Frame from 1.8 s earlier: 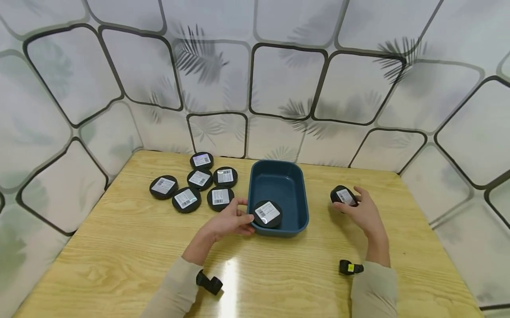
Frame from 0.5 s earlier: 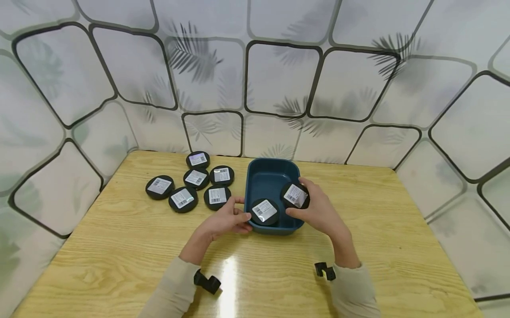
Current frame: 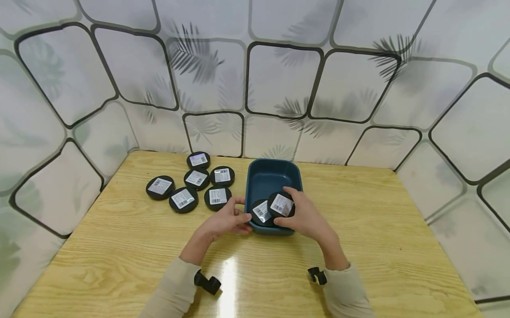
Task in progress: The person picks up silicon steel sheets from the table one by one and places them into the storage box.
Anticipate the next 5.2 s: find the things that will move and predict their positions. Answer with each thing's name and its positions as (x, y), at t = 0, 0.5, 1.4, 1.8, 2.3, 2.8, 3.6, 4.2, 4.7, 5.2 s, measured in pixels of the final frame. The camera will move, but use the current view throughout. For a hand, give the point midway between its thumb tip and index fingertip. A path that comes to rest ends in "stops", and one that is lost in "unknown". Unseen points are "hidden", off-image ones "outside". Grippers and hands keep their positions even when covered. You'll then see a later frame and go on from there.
black round disc with white label: (281, 205) (274, 207) (273, 209) (270, 210) stops
right hand: (279, 203) (271, 207) (270, 208) (269, 209) (269, 209) (268, 208) (271, 207) (273, 207) (280, 206) (288, 220)

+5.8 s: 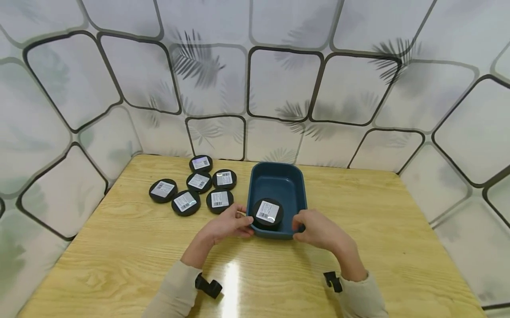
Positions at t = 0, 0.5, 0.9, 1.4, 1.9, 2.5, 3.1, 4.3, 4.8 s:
left hand: (250, 215) (250, 214) (247, 206) (226, 197) (187, 185) (166, 196) (173, 200) (187, 201) (185, 204)

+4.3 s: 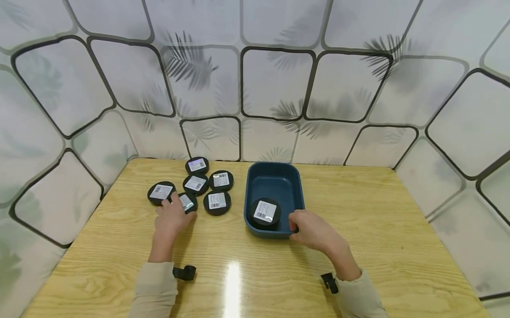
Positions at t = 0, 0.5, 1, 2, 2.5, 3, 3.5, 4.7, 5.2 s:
black round disc with white label: (184, 203) (183, 203) (183, 197) (219, 185) (227, 179) (232, 175) (239, 167) (258, 173) (263, 179)
left hand: (184, 203) (182, 206) (181, 199) (217, 185) (226, 180) (231, 175) (238, 167) (258, 173) (262, 181)

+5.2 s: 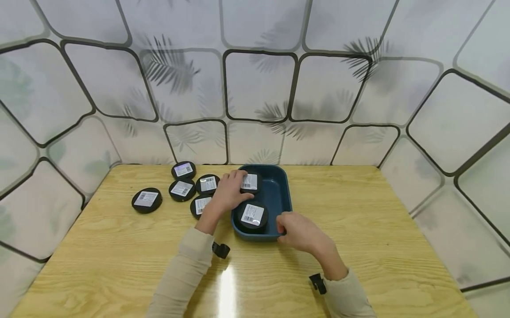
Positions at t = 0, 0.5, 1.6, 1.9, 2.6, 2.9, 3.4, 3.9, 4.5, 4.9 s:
left hand: (250, 184) (250, 188) (250, 190) (249, 189) (248, 189) (249, 187) (246, 175) (236, 181) (219, 193) (213, 208)

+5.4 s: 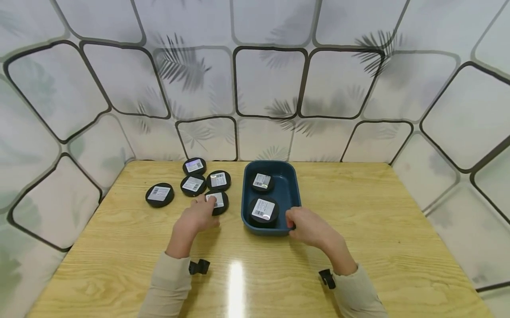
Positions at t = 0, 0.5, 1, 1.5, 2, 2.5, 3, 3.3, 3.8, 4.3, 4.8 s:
left hand: (217, 210) (216, 205) (214, 201) (217, 199) (220, 198) (220, 198) (221, 199) (222, 198) (223, 198) (224, 196) (228, 195)

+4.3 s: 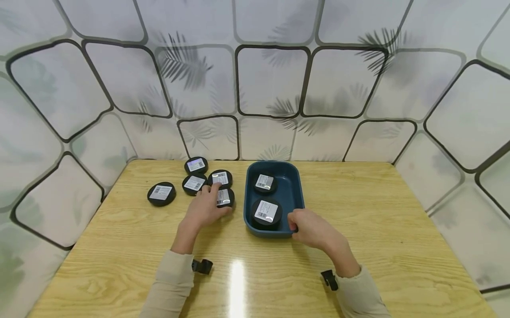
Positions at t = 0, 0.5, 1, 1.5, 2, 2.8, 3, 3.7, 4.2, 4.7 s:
black round disc with white label: (222, 198) (225, 196) (232, 192) (233, 191) (232, 189) (243, 189) (245, 189) (252, 187) (256, 185) (259, 183)
left hand: (226, 196) (229, 194) (236, 190) (236, 189) (236, 187) (246, 188) (249, 188) (255, 186) (258, 184) (262, 183)

